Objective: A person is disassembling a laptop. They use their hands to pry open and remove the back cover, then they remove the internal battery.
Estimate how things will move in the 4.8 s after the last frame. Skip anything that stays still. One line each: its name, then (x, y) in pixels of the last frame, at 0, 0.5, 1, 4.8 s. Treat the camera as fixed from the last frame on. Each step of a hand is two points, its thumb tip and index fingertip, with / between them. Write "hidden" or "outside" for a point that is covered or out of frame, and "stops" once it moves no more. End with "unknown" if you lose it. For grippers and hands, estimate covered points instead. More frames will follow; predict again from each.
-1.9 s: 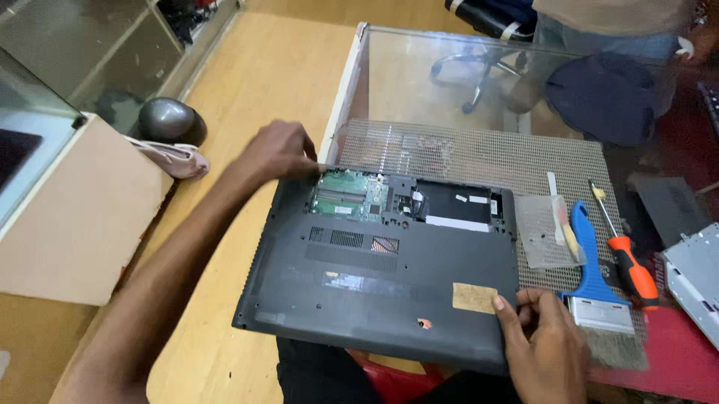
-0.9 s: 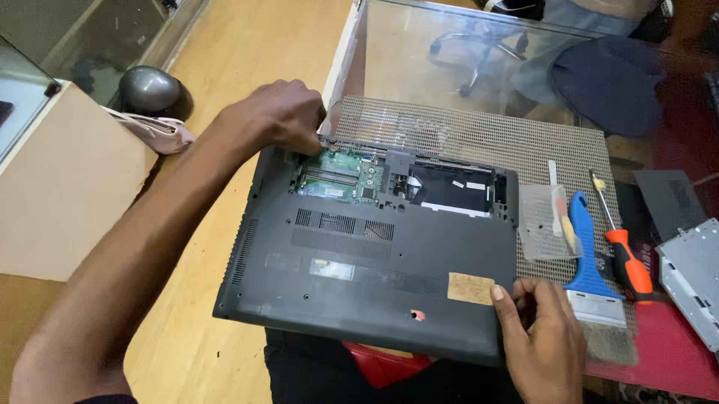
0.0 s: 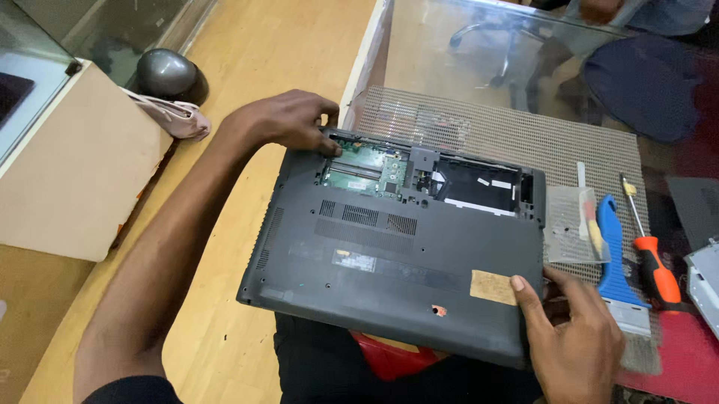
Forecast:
dark gray laptop back cover: (401, 245) (396, 239) (411, 246) (462, 116)
left hand: (339, 159)/(332, 135) (308, 136)/(285, 139) (306, 163)/(278, 167) (251, 320)/(301, 286)
right hand: (519, 289)/(545, 276) (519, 291)/(542, 286) (545, 284)/(562, 292) (576, 160)/(585, 168)

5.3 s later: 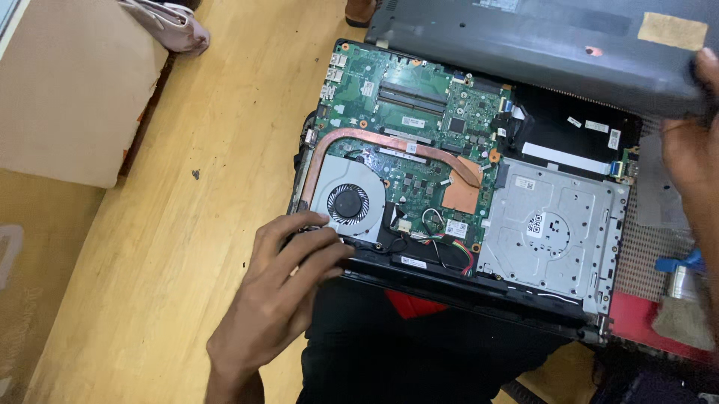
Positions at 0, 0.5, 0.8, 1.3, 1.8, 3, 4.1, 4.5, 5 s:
dark gray laptop back cover: (545, 30) (526, 27) (516, 32) (514, 47) stops
long black laptop battery: (442, 279) (445, 266) (446, 268) (437, 274) (435, 280) (448, 280) (452, 283) (439, 304) (443, 305)
left hand: (328, 276)/(344, 252) (335, 269)/(322, 238) (341, 267)/(334, 236) (320, 256)/(323, 240) (314, 252)/(323, 254) (336, 263)/(339, 233) (335, 261)/(344, 242) (410, 239)/(437, 228) (433, 239)/(437, 249)
right hand: (702, 63)/(702, 50) (648, 74)/(670, 57) (645, 67)/(653, 59) (519, 347)/(521, 287) (495, 327)/(503, 294) (508, 316)/(495, 274) (498, 318)/(498, 278) (484, 332)/(487, 294) (481, 328)/(485, 296)

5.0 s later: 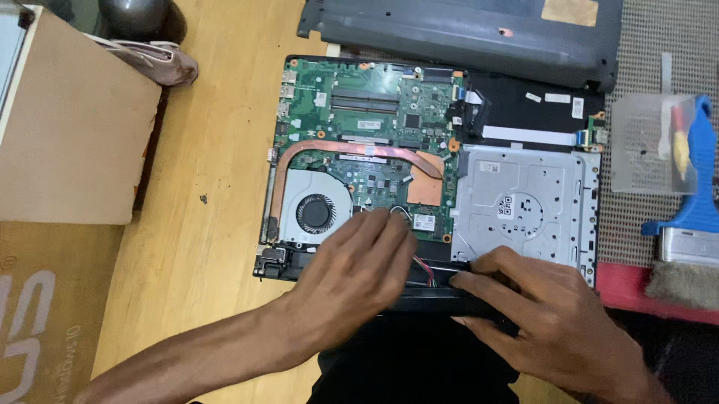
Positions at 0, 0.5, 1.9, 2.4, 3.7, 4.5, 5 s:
long black laptop battery: (418, 301) (390, 290) (408, 290) (415, 285) (419, 278) (411, 279) (408, 279)
left hand: (393, 238)/(400, 247) (337, 344)/(345, 335) (321, 320)/(401, 267) (354, 285)/(401, 267) (323, 285)/(341, 256) (284, 272)/(255, 239) (269, 284)/(253, 242)
right hand: (458, 319)/(456, 286) (451, 345)/(446, 297) (516, 326)/(526, 289) (508, 305)/(502, 277) (498, 305)/(500, 281) (458, 299)/(464, 271) (458, 301)/(466, 269)

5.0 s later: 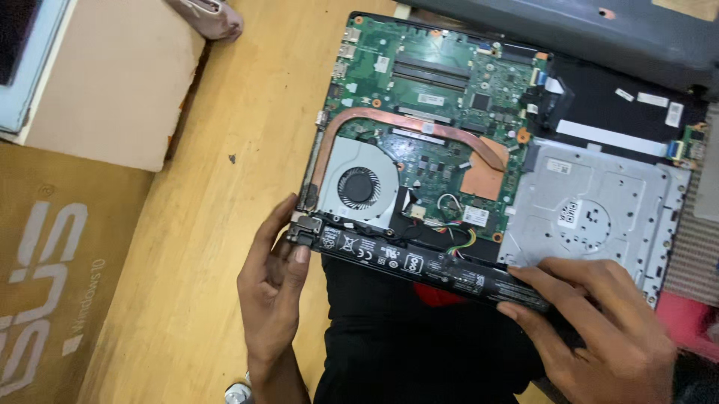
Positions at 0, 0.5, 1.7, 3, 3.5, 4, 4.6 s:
long black laptop battery: (449, 273) (446, 273) (444, 275) (478, 272) (475, 280) (506, 280) (507, 290)
laptop body with green motherboard: (494, 168) (494, 171) (491, 174) (471, 170) stops
left hand: (305, 252)/(293, 207) (285, 240)/(295, 212) (361, 261)/(364, 284) (488, 287)/(475, 239) (500, 295)/(524, 276) (534, 304)/(552, 276) (528, 304)/(552, 276)
right hand: (502, 306)/(518, 273) (502, 306)/(512, 270) (500, 305)/(498, 271) (669, 355)/(660, 351) (638, 351)/(655, 334) (628, 334)/(635, 306) (637, 341)/(642, 316)

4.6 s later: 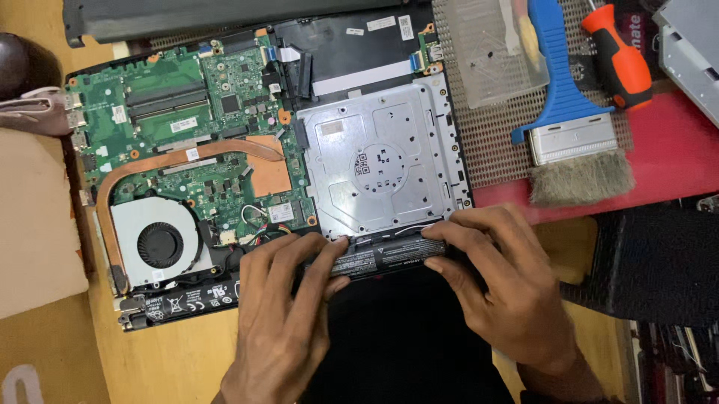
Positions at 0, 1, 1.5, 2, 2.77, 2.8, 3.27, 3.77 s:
laptop body with green motherboard: (267, 168) (267, 168) (267, 168) (267, 168) (269, 170) (270, 170) (273, 174) (290, 202)
left hand: (340, 274)/(339, 240) (338, 284)/(347, 249) (331, 284)/(353, 254) (351, 293)/(351, 259) (326, 323)/(343, 284) (327, 323)/(343, 284) (332, 302)/(307, 269) (341, 305)/(310, 286)
right hand: (431, 260)/(431, 233) (434, 265)/(428, 236) (438, 272)/(433, 243) (432, 273)/(435, 255) (451, 287)/(417, 272) (449, 288)/(417, 273) (423, 282)/(431, 242) (420, 285)/(462, 276)

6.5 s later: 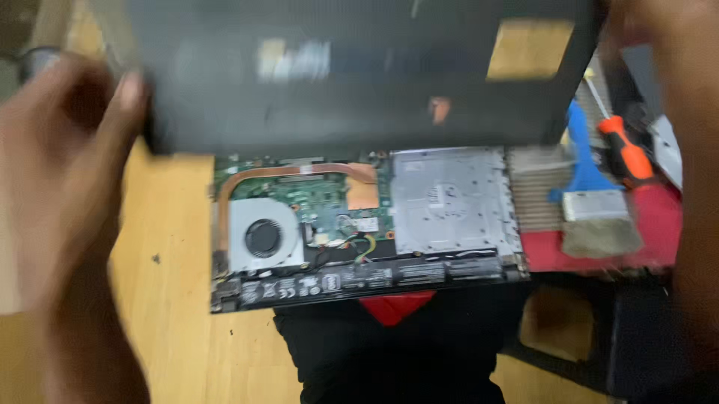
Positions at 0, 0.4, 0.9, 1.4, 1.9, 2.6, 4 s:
dark gray laptop back cover: (365, 39) (348, 163) (351, 178) (356, 183) (364, 183) (348, 196) (362, 187)
laptop body with green motherboard: (365, 208) (365, 208) (365, 208) (365, 208) (367, 191) (346, 205) (362, 192)
left hand: (140, 84)/(119, 114) (191, 247)/(190, 254) (198, 249)/(188, 241) (198, 253)/(191, 238) (205, 282)/(232, 287) (208, 293)/(243, 308) (208, 284)/(261, 315)
right hand: (612, 18)/(618, 42) (538, 148)/(559, 151) (504, 159)/(521, 167) (504, 160)/(515, 171) (450, 292)/(448, 264) (411, 295)/(391, 273) (300, 304)/(273, 277)

